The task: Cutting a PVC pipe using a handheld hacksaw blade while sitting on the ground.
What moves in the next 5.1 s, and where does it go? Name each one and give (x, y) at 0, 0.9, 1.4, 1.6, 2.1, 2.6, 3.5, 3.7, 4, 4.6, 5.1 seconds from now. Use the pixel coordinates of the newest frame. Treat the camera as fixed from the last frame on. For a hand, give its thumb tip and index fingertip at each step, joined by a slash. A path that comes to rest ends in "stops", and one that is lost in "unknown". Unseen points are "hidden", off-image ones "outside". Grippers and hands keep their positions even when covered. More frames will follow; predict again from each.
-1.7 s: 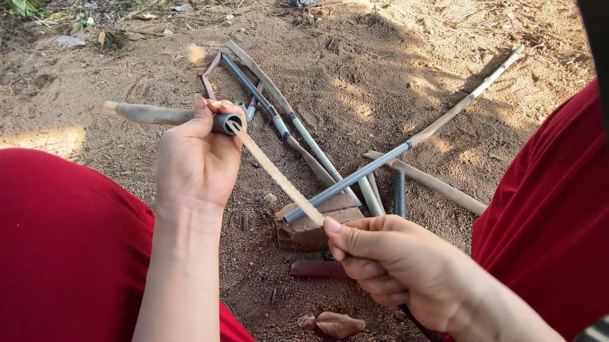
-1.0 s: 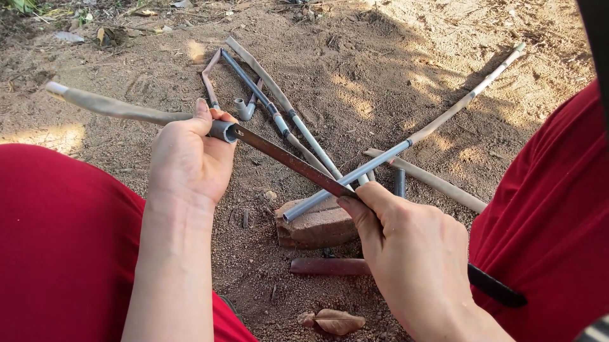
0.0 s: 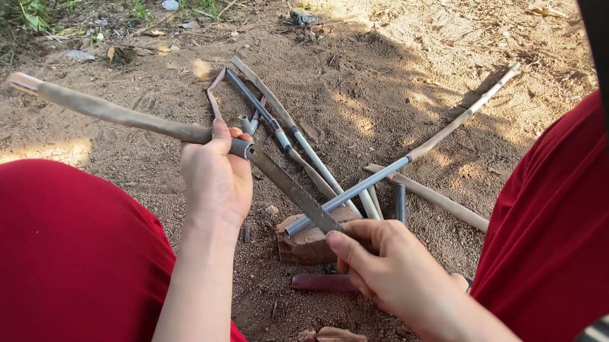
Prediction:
hacksaw blade: (324, 220) (328, 236) (373, 171) (335, 198) (329, 207) (339, 200) (352, 213) (345, 204) (331, 204) (336, 207) (331, 207)
gray PVC pipe with brown hose sleeve: (138, 121) (160, 152) (205, 187) (264, 190) (261, 243) (305, 225) (293, 244) (282, 246) (275, 246) (269, 242) (269, 241)
left hand: (219, 126)/(210, 122) (216, 144)/(222, 142) (219, 157)/(238, 159) (248, 169)/(259, 166) (281, 189)/(293, 196) (295, 214)/(314, 240) (316, 184)/(336, 213) (299, 180)/(314, 223) (298, 181)/(310, 222) (297, 185)/(305, 225) (297, 184)/(305, 223)
right hand: (330, 239)/(338, 269) (338, 261)/(330, 257) (386, 186)/(363, 211) (352, 190)/(316, 214) (337, 215)/(318, 198) (347, 215)/(332, 196) (353, 207)/(333, 185) (347, 213)/(335, 184) (335, 220)/(329, 182) (348, 214)/(325, 194) (343, 220)/(324, 192)

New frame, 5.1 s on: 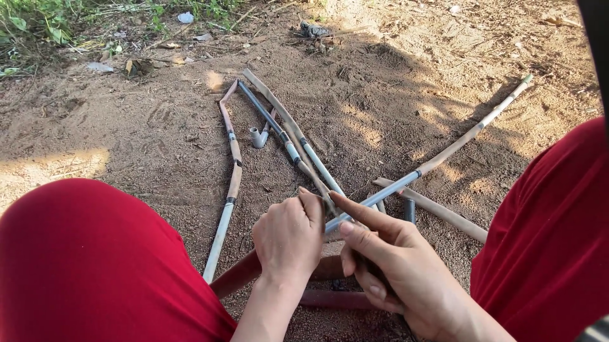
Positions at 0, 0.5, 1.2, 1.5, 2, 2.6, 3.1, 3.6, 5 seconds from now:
hacksaw blade: (337, 215) (360, 211) (355, 209) (346, 208) (336, 211) (336, 209) (346, 207) (342, 204) (363, 203)
gray PVC pipe with brown hose sleeve: (276, 247) (274, 243) (284, 241) (285, 239) (301, 225) (305, 230) (311, 231) (294, 251) (300, 248)
left hand: (304, 191)/(312, 230) (300, 184)/(316, 227) (303, 179)/(331, 223) (302, 183)/(329, 227) (296, 182)/(323, 228) (298, 185)/(326, 230) (306, 192)/(333, 225) (300, 190)/(333, 228) (307, 189)/(341, 223)
right hand: (349, 228)/(330, 199) (370, 206)/(342, 191) (364, 211)/(339, 184) (361, 215)/(327, 187) (359, 219)/(320, 188) (351, 221)/(320, 183) (364, 208)/(328, 209) (359, 212)/(325, 187) (378, 197)/(353, 224)

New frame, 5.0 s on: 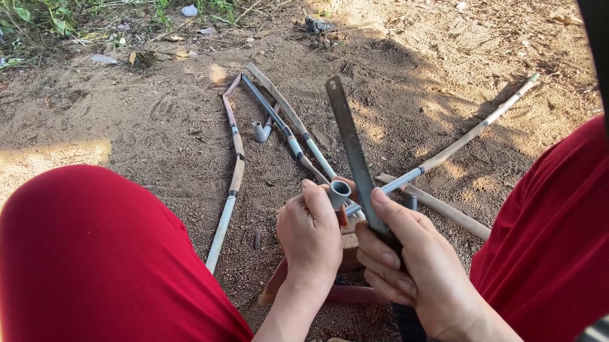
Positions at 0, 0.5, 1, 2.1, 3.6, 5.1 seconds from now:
hacksaw blade: (368, 198) (350, 198) (359, 203) (360, 203) (356, 201) (353, 204)
gray PVC pipe with brown hose sleeve: (304, 242) (304, 236) (297, 241) (314, 228) (315, 232) (313, 251)
left hand: (312, 184)/(345, 218) (309, 181)/(342, 223) (310, 182)/(340, 223) (302, 175)/(344, 216) (319, 175)/(345, 219) (306, 180)/(333, 205)
right hand: (384, 192)/(358, 219) (371, 201)/(350, 229) (378, 198)/(353, 224) (378, 199)/(340, 202) (375, 199)/(351, 214) (371, 201)/(347, 215)

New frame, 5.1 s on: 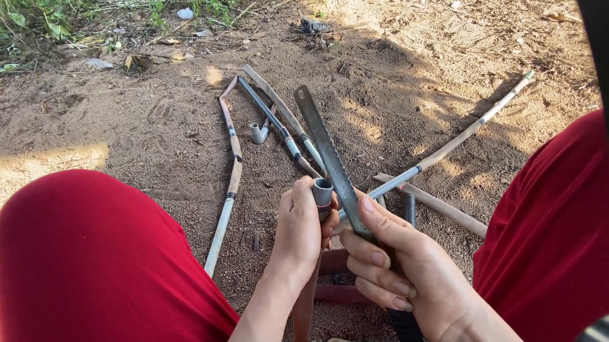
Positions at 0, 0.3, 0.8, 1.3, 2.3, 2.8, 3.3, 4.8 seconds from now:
hacksaw blade: (350, 203) (364, 202) (371, 200) (371, 198) (349, 199) (360, 199) (349, 204) (357, 205)
gray PVC pipe with brown hose sleeve: (312, 252) (311, 249) (325, 245) (322, 219) (305, 226) (285, 241) (279, 242) (275, 237)
left hand: (303, 180)/(331, 204) (296, 168)/(335, 193) (328, 173)/(352, 174) (324, 169)/(351, 181) (306, 173)/(329, 196) (304, 178)/(326, 194) (304, 176)/(326, 199) (303, 171)/(327, 200)
right hand: (369, 200)/(345, 214) (383, 190)/(340, 174) (389, 186)/(350, 176) (390, 188)/(353, 189) (369, 200)/(344, 205) (381, 192)/(336, 175) (368, 203)/(348, 215) (376, 198)/(347, 204)

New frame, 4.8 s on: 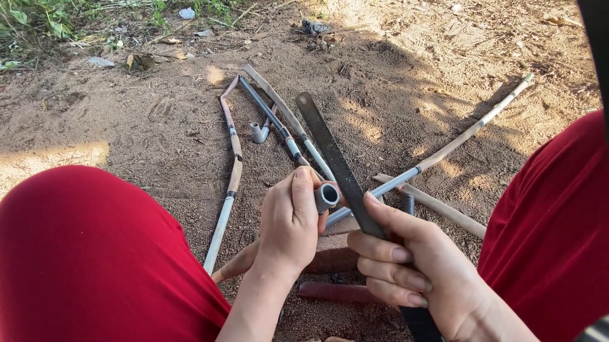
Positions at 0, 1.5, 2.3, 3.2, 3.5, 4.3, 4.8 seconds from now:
hacksaw blade: (358, 205) (357, 209) (365, 202) (364, 208) (363, 203) (345, 201) (352, 197)
gray PVC pipe with brown hose sleeve: (276, 237) (265, 233) (285, 224) (301, 215) (303, 215) (286, 237) (280, 237)
left hand: (303, 171)/(328, 200) (295, 173)/(317, 195) (285, 164)/(316, 193) (307, 163)/(328, 180) (328, 173)/(336, 176) (330, 198)/(339, 159) (333, 196)/(343, 181)
right hand: (376, 198)/(347, 204) (374, 200)/(331, 193) (380, 189)/(340, 168) (384, 183)/(332, 187) (378, 190)/(334, 175) (352, 212)/(344, 175) (359, 204)/(346, 181)

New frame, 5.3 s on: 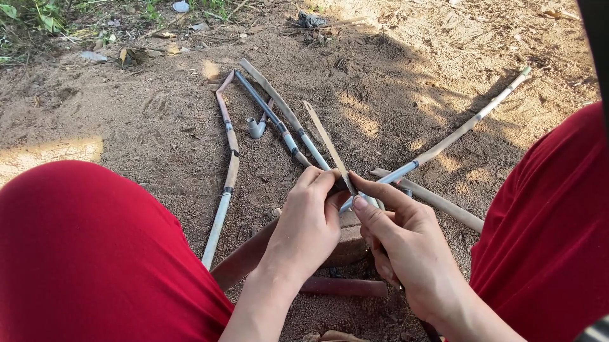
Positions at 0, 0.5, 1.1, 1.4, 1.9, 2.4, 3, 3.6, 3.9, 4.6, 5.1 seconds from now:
hacksaw blade: (354, 195) (357, 197) (365, 188) (341, 202) (344, 200) (359, 200) (370, 199) (349, 196) (338, 205) stops
left hand: (332, 201)/(343, 181) (334, 208)/(345, 188) (324, 177)/(325, 161) (316, 186)/(329, 178) (317, 184)/(329, 182) (322, 183)/(335, 173) (317, 173)/(335, 169) (315, 176)/(328, 169) (305, 197)/(323, 179) (308, 189)/(320, 189) (310, 189)/(321, 185)
right hand: (362, 204)/(348, 183) (361, 208)/(352, 184) (370, 193)/(354, 164) (344, 213)/(340, 166) (345, 212)/(335, 171) (358, 199)/(335, 175) (378, 184)/(345, 161) (354, 205)/(343, 159) (337, 218)/(331, 168) (336, 216)/(328, 170) (341, 212)/(327, 175)

